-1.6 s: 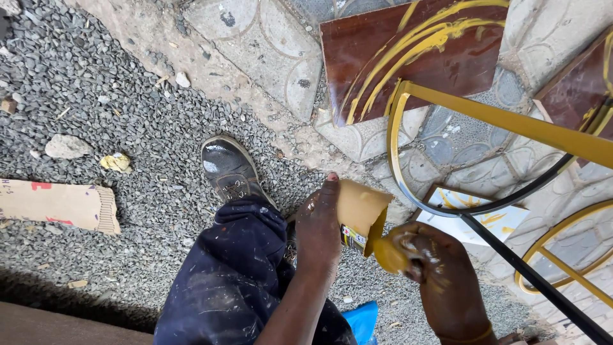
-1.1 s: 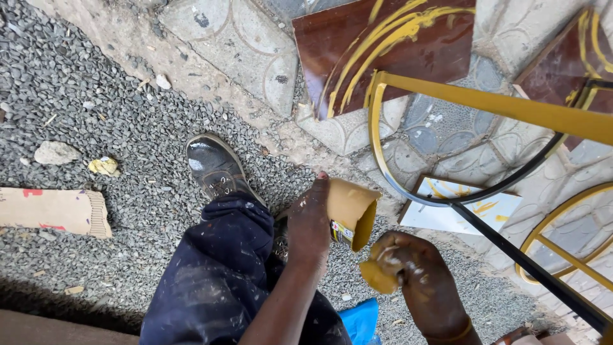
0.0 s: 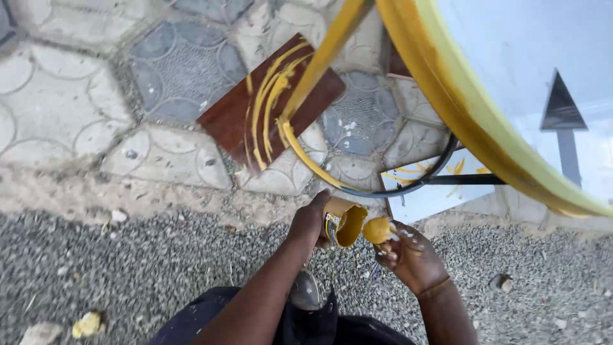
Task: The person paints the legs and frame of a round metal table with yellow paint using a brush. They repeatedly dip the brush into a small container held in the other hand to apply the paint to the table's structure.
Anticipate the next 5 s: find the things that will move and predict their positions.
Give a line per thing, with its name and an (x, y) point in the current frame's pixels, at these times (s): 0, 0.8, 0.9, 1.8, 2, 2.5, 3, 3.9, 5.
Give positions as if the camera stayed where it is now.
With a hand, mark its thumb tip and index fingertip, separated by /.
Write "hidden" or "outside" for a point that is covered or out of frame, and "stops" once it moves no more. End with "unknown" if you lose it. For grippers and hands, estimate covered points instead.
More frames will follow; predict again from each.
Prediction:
small tan container of yellow paint: (344, 221) (328, 210) (323, 201) (305, 168) (306, 170) (293, 164) (306, 175) (319, 184) (326, 211)
paint-soaked sponge: (379, 230) (423, 184) (416, 183) (352, 166) (337, 162) (330, 170) (409, 189) hidden (409, 183)
left hand: (328, 191)/(335, 216) (324, 178)/(325, 197) (317, 171)/(319, 190) (288, 142)/(296, 157) (288, 145)/(296, 160) (277, 138)/(282, 156) (293, 146)/(299, 165) (308, 156)/(314, 171) (325, 189)/(323, 199)
right hand: (394, 227)/(386, 229) (425, 185)/(424, 176) (418, 183)/(421, 176) (358, 178)/(360, 179) (342, 170)/(340, 170) (321, 177)/(328, 170) (411, 197)/(412, 191) (387, 175)/(384, 179) (410, 196)/(407, 187)

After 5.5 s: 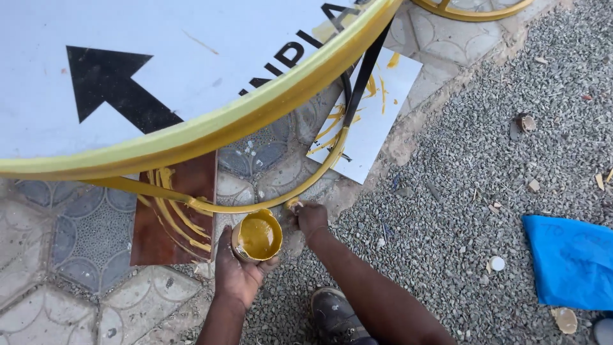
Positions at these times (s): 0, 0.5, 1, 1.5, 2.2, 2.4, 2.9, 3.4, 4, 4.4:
small tan container of yellow paint: (257, 237) (219, 263) (195, 289) (188, 296) (183, 291) (172, 310) (182, 296) (187, 286) stops
paint-soaked sponge: (293, 205) (275, 211) (300, 203) (302, 201) (223, 216) (225, 221) (236, 241) (175, 296) (193, 271) (205, 254)
left hand: (230, 229)/(250, 228) (186, 260)/(206, 250) (156, 293)/(183, 278) (148, 303)/(173, 286) (137, 300)/(167, 289) (125, 320)/(159, 306) (140, 321)/(182, 294) (133, 308)/(179, 273) (143, 296)/(184, 273) (135, 306)/(182, 281)
right hand: (299, 212)/(301, 210) (274, 219)/(276, 221) (297, 206)/(299, 206) (314, 216)/(320, 222) (229, 221)/(231, 214) (259, 222)/(253, 215) (239, 256)/(228, 235) (187, 292)/(174, 287) (193, 287)/(191, 284) (214, 236)/(199, 235)

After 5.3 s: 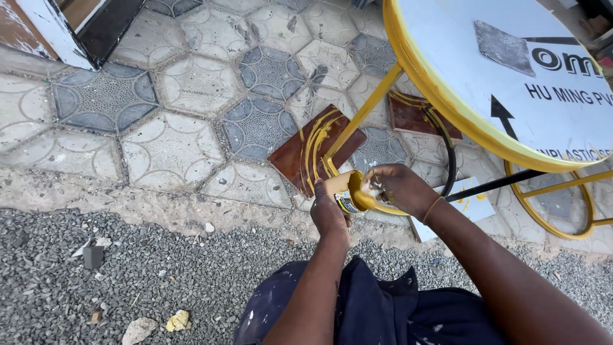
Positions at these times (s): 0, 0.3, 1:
small tan container of yellow paint: (347, 193) (341, 194) (341, 174)
paint-soaked sponge: (369, 192) (360, 195) (370, 173)
left hand: (321, 181)/(340, 197) (313, 184)/(333, 198) (319, 163)/(335, 175)
right hand: (373, 180)/(361, 188) (362, 185)/(352, 192) (372, 177)/(372, 169)

